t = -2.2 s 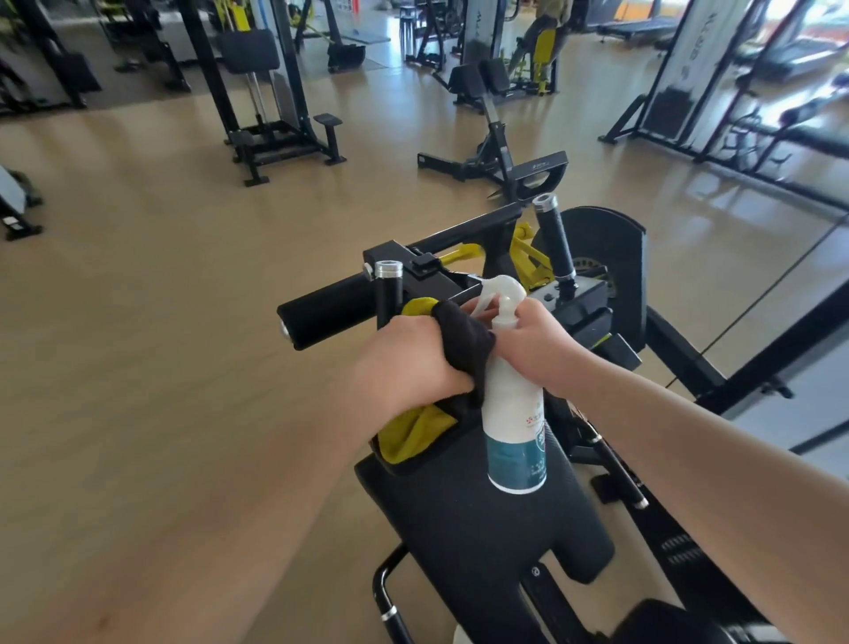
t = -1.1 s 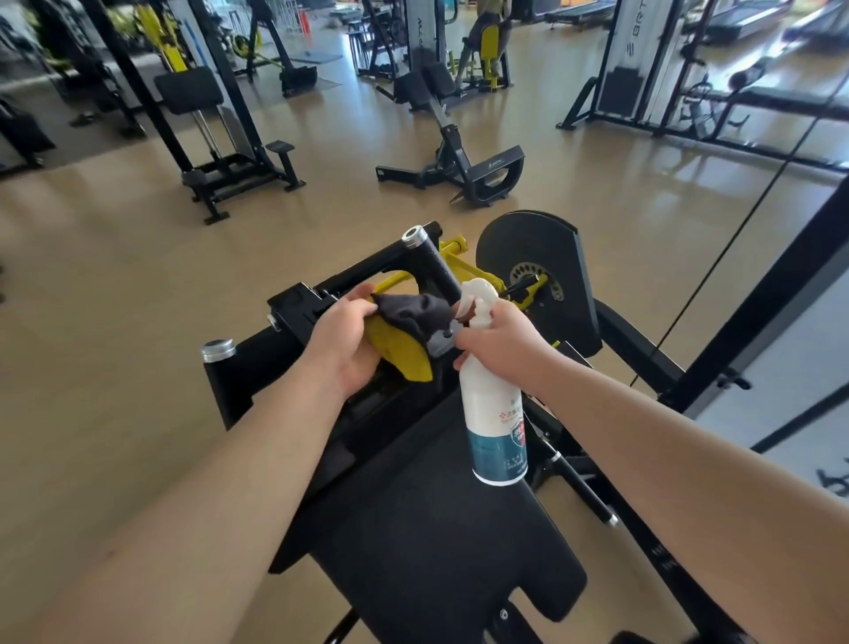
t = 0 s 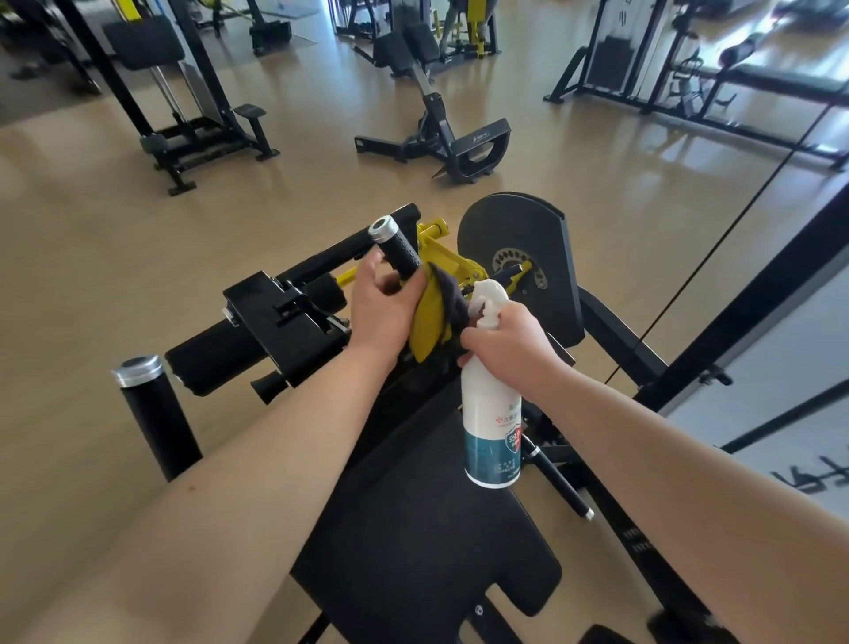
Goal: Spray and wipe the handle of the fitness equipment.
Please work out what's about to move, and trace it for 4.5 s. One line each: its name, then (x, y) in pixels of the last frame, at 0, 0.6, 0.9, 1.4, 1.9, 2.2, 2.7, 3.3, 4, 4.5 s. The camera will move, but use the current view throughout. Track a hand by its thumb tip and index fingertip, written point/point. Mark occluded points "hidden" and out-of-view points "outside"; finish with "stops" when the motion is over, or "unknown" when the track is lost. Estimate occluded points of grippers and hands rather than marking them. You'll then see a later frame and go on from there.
yellow and dark gray cloth: (434, 312) (411, 324) (404, 308) (421, 301) (427, 296) (435, 299) (419, 283) (421, 286) (400, 292) (415, 288)
left hand: (427, 267)/(386, 247) (403, 303)/(414, 272) (404, 262)/(396, 249) (432, 258)/(384, 211) (430, 250)/(397, 223) (444, 262)/(413, 240) (413, 222)/(362, 199) (420, 241)/(402, 217) (386, 286)/(386, 227) (420, 264)/(373, 217)
right hand: (463, 337)/(475, 328) (462, 346)/(465, 325) (463, 343)/(467, 322) (462, 345)/(459, 320) (463, 348)/(466, 325) (459, 345)/(463, 324) (455, 347)/(459, 320) (451, 352)/(461, 321) (448, 346)/(459, 321) (446, 344)/(459, 320)

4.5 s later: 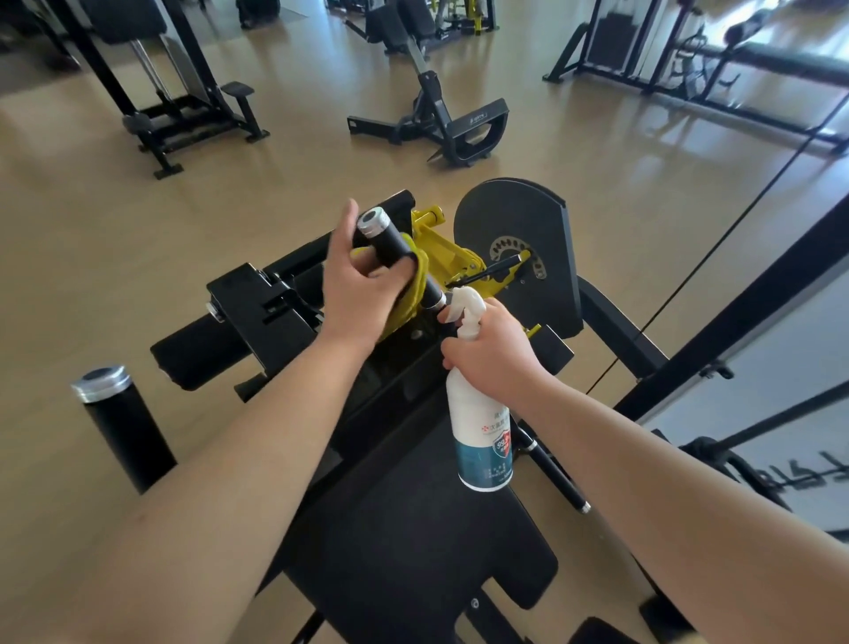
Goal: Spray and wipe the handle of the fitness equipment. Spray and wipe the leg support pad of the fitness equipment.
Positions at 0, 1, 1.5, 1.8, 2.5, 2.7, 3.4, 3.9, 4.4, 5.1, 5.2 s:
white and teal spray bottle: (479, 405) (478, 407) (468, 428) (451, 460) outside outside outside outside outside (175, 273) (184, 273)
yellow and dark gray cloth: (409, 285) (393, 279) (381, 358) (361, 358) (98, 643) outside outside outside outside (166, 251) (176, 251)
left hand: (414, 260)/(364, 209) (372, 239)/(362, 216) (365, 333)/(380, 313) (363, 398)/(359, 352) (59, 613)/(84, 619) outside outside outside outside (173, 242)/(182, 250) (187, 243)/(191, 250)
right hand: (443, 345)/(457, 320) (444, 348)/(455, 324) (435, 361)/(445, 336) (420, 397)/(431, 367) outside outside outside outside outside (171, 232)/(195, 248) (182, 234)/(206, 246)

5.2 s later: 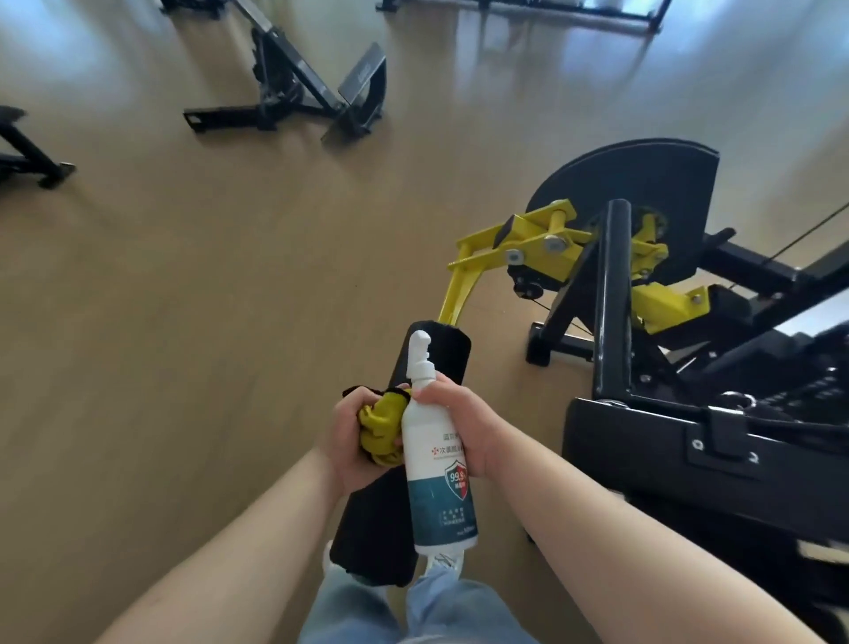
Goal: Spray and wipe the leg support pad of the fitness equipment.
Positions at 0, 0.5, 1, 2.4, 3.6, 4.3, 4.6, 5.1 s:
white and teal spray bottle: (436, 454) (429, 414) (414, 416) outside outside (414, 638) (423, 638) (433, 588)
yellow and dark gray cloth: (383, 426) (386, 386) (374, 369) (326, 505) (369, 549) (373, 537) (378, 526) (384, 491)
left hand: (384, 404)/(414, 413) (388, 362)/(396, 375) (378, 349)/(386, 361) (324, 479)/(342, 489) (379, 520)/(369, 495) (361, 526)/(343, 469) (413, 584)/(401, 497) (426, 515)/(421, 460)
right hand: (406, 401)/(401, 392) (410, 366)/(419, 356) (407, 371)/(414, 373) (352, 597)/(370, 573) (403, 572)/(411, 547) (405, 569)/(428, 541) (421, 569)/(440, 543) (422, 524)/(443, 502)

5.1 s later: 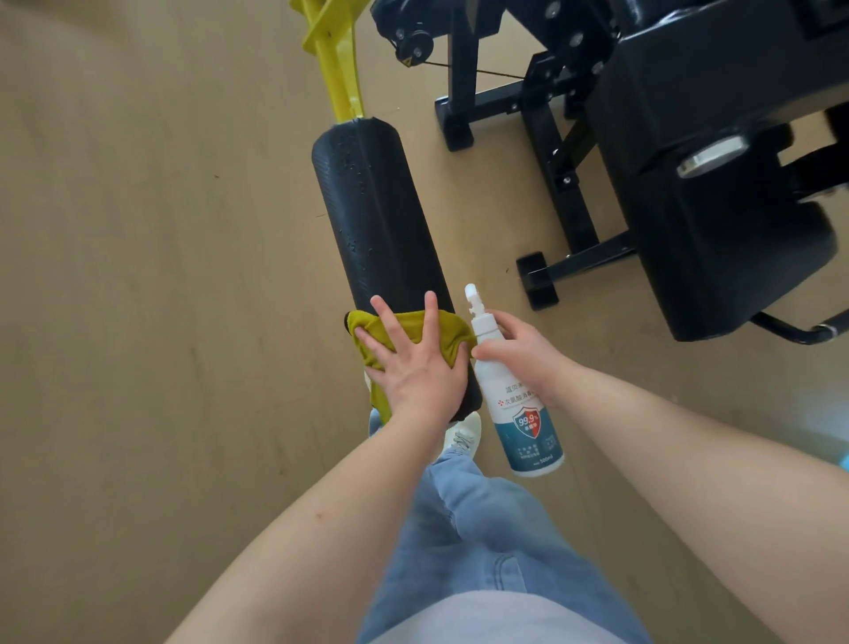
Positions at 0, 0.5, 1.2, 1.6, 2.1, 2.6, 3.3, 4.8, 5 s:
white and teal spray bottle: (513, 392) (481, 331) (445, 250) (444, 250) (446, 256) (446, 274) (435, 258) (512, 377) (520, 411)
yellow and dark gray cloth: (409, 345) (390, 317) (376, 201) (382, 209) (359, 144) (362, 214) (360, 203) (407, 348) (417, 397)
left hand: (466, 338)/(427, 291) (441, 286)/(442, 282) (370, 135)/(368, 134) (410, 228)/(402, 205) (387, 123)/(392, 124) (400, 206)/(395, 229) (393, 199)/(385, 197) (457, 348)/(453, 358) (468, 406)/(469, 418)
right hand: (469, 348)/(473, 316) (443, 290)/(446, 258) (411, 214)/(414, 185) (411, 218)/(412, 185) (409, 222)/(418, 183) (409, 238)/(412, 196) (402, 233)/(398, 189) (462, 353)/(453, 304) (469, 381)/(461, 335)

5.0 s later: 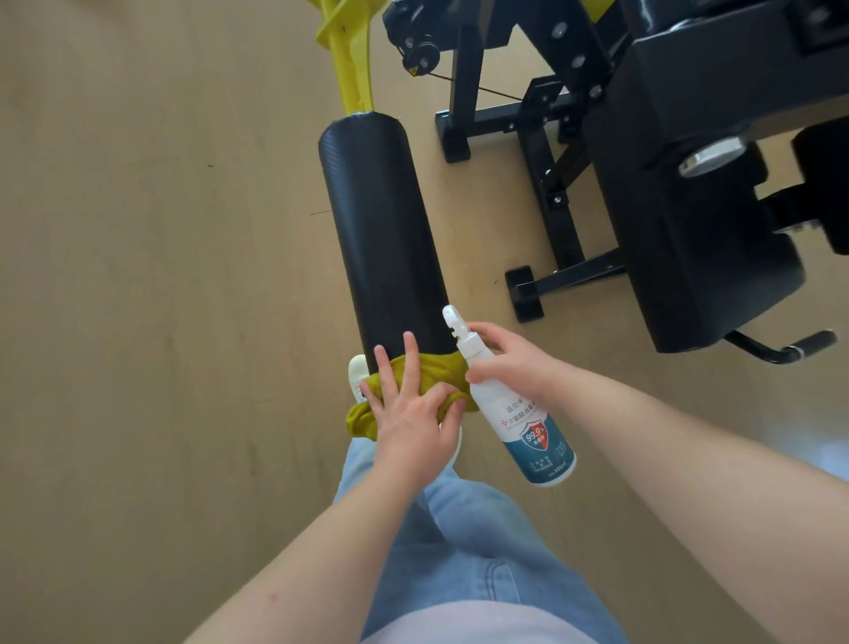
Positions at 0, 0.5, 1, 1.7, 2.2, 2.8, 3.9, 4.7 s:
white and teal spray bottle: (512, 404) (501, 418) (505, 398) (394, 222) (424, 244) (483, 366) (545, 450) (518, 372)
yellow and dark gray cloth: (409, 386) (409, 379) (388, 362) (323, 246) (330, 239) (348, 312) (449, 410) (429, 334)
left hand: (460, 398)/(460, 411) (371, 365)/(386, 361) (344, 339)/(360, 348) (304, 231)/(296, 212) (317, 243)/(312, 198) (329, 280)/(336, 283) (465, 445)/(477, 411) (468, 339)/(436, 329)
right hand: (463, 372)/(457, 326) (456, 375)/(458, 374) (452, 354)/(452, 345) (351, 164)/(360, 182) (379, 181)/(383, 200) (431, 307)/(428, 320) (494, 384)/(485, 388) (471, 313)/(466, 318)

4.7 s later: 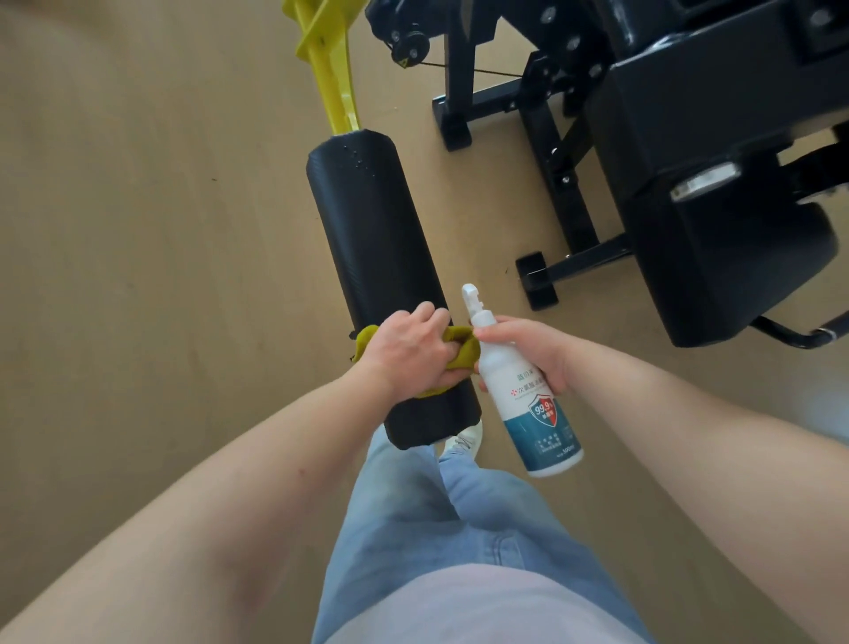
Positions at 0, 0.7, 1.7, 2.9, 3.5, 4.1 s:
white and teal spray bottle: (521, 390) (461, 291) (493, 365) (515, 418) (471, 313) (465, 331)
yellow and dark gray cloth: (431, 355) (382, 210) (343, 215) (401, 339) (359, 209) (331, 197)
left hand: (470, 359)/(439, 347) (403, 197)/(380, 198) (352, 219)/(322, 229) (440, 323)/(387, 290) (371, 154)/(311, 146) (321, 158)/(316, 170)
right hand: (470, 334)/(466, 337) (421, 231)/(421, 234) (448, 307)/(447, 302) (467, 364)/(465, 339) (423, 262)/(425, 257) (411, 284)/(409, 279)

